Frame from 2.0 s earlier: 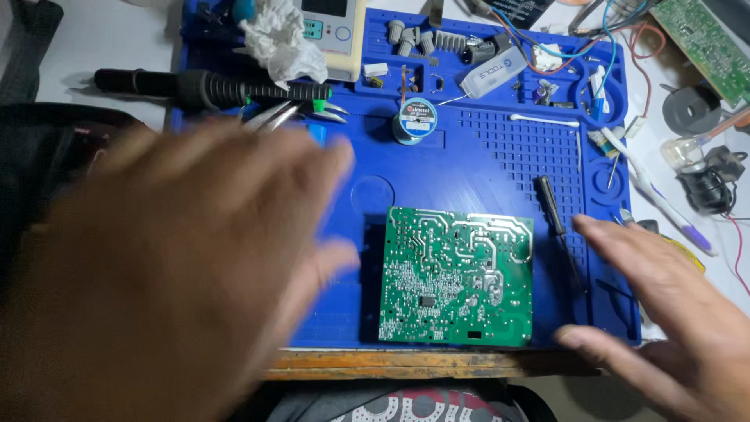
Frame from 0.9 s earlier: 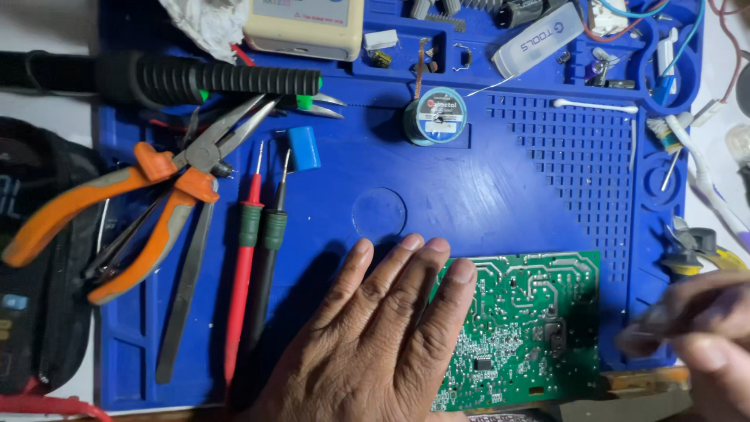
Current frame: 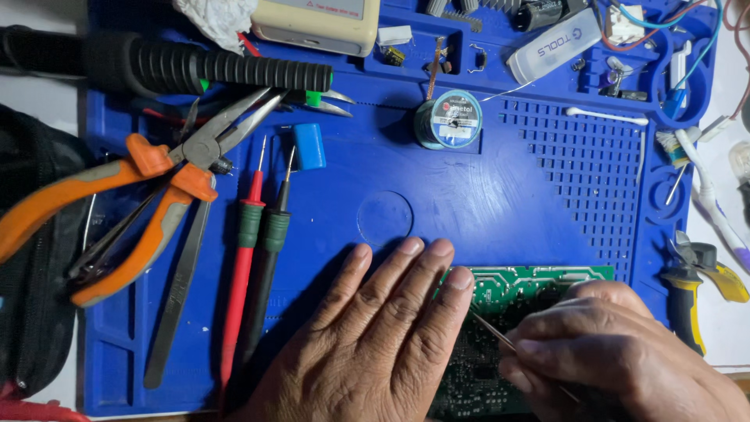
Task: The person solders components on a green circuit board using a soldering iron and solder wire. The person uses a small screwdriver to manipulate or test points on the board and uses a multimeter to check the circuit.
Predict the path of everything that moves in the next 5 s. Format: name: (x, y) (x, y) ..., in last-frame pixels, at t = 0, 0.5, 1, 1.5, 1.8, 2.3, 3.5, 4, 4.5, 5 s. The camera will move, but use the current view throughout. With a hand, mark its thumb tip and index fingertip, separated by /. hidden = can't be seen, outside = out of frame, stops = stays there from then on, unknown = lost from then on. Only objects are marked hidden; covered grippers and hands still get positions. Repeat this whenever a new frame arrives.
green circuit board: (516, 346) (514, 325) (515, 333) (512, 331) (509, 331) (510, 328) (508, 329) (508, 329) (507, 328) (499, 326)
small black screwdriver: (572, 394) (600, 387) (633, 378) (578, 342) (574, 336) (574, 331) (577, 329) (578, 327) (576, 324) (650, 343)
left hand: (435, 339)/(465, 277) (471, 389)/(468, 414) outside/(469, 282) (490, 398)/(451, 265) (486, 406)/(449, 265) (488, 405)/(448, 266) (497, 408)/(449, 268) (494, 408)/(451, 268) (493, 407)/(450, 269) (441, 370)/(452, 271)
right hand: (518, 383)/(508, 355) outside/(494, 402) (584, 392)/(569, 335) (531, 349)/(537, 310) (529, 323)/(533, 306) (531, 314)/(530, 307) (540, 315)/(536, 314) (540, 312)/(539, 313) (536, 314)/(535, 314) (615, 338)/(599, 324)

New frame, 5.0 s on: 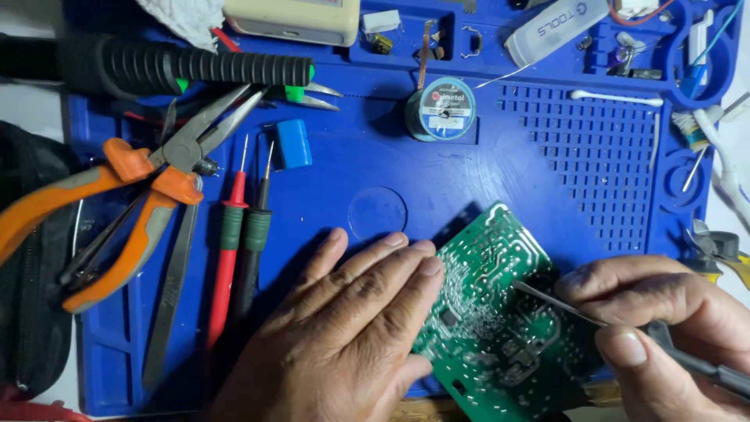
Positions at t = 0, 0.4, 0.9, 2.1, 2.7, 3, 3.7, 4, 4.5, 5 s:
green circuit board: (498, 322) (498, 347) (456, 370) (453, 362) stops
small black screwdriver: (654, 341) (687, 389) (639, 358) (627, 369) (599, 364) (601, 347) (602, 362) stops
left hand: (438, 368)/(442, 268) (469, 334)/(487, 265) (456, 368)/(478, 288) (453, 355)/(466, 290) (460, 352)/(469, 292) (455, 354)/(467, 291) stops
right hand: (617, 335)/(602, 320) (655, 382)/(628, 361) (592, 338)/(582, 336) (582, 364)/(578, 335) (554, 346)/(555, 334) (559, 338)/(560, 330) (562, 344)/(561, 337) stops

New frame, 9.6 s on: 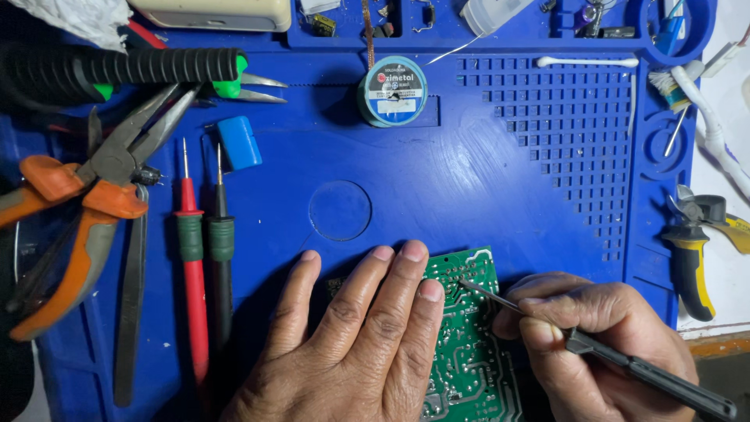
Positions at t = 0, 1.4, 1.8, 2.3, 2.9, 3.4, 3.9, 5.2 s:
green circuit board: (424, 354) (423, 354) (424, 355) (424, 357) (429, 371) (434, 369) stops
small black screwdriver: (577, 340) (582, 341) (587, 343) (624, 348) (584, 264) (542, 267) (531, 261) (531, 261)
left hand: (423, 347)/(435, 285) (424, 348)/(435, 285) (430, 344)/(437, 287) (436, 348)/(441, 288) outside/(425, 317) outside/(382, 416) (202, 402)/(161, 402) (239, 309)/(256, 326)
right hand: (540, 337)/(534, 319) (543, 336)/(543, 322) (547, 332)/(542, 325) (576, 336)/(572, 316) (547, 280)/(601, 314) (533, 285)/(566, 293) unknown

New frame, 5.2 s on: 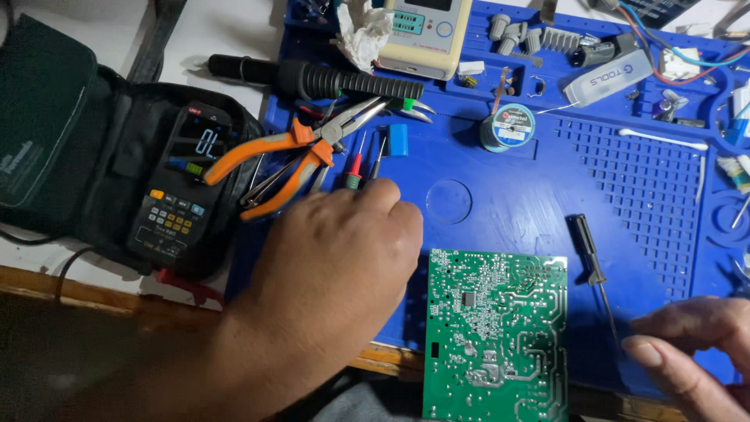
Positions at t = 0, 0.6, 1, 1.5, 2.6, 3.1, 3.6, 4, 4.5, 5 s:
thin wire strand: hidden hidden (398, 216) (430, 239) (551, 350) hidden hidden hidden hidden hidden
left hand: (374, 238)/(387, 249) (351, 260)/(351, 287) (350, 242)/(361, 261) (376, 272)/(366, 284) (540, 371)/(545, 350) (494, 345)/(507, 359) (573, 209)/(579, 225) (628, 140)/(645, 147) (456, 295)/(468, 307) (464, 281)/(470, 304)
right hand: (637, 350)/(639, 327) (497, 274)/(494, 254) (564, 320)/(547, 291) (576, 337)/(566, 306) (586, 364)/(565, 345) (661, 331)/(658, 331) outside outside unknown

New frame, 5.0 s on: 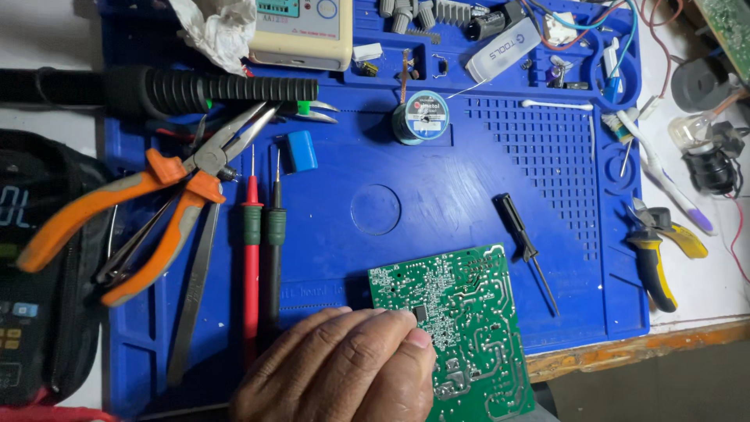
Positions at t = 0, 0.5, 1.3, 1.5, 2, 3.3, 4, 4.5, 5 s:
yellow-handled soldering iron: hidden hidden (639, 311) (624, 310) (613, 308) stops
left hand: (409, 326)/(420, 348) (449, 318)/(450, 331) (466, 299)/(469, 313) (468, 299)/(470, 311) (469, 297)/(467, 316) (467, 301)/(467, 315) (468, 304)/(465, 314) stops

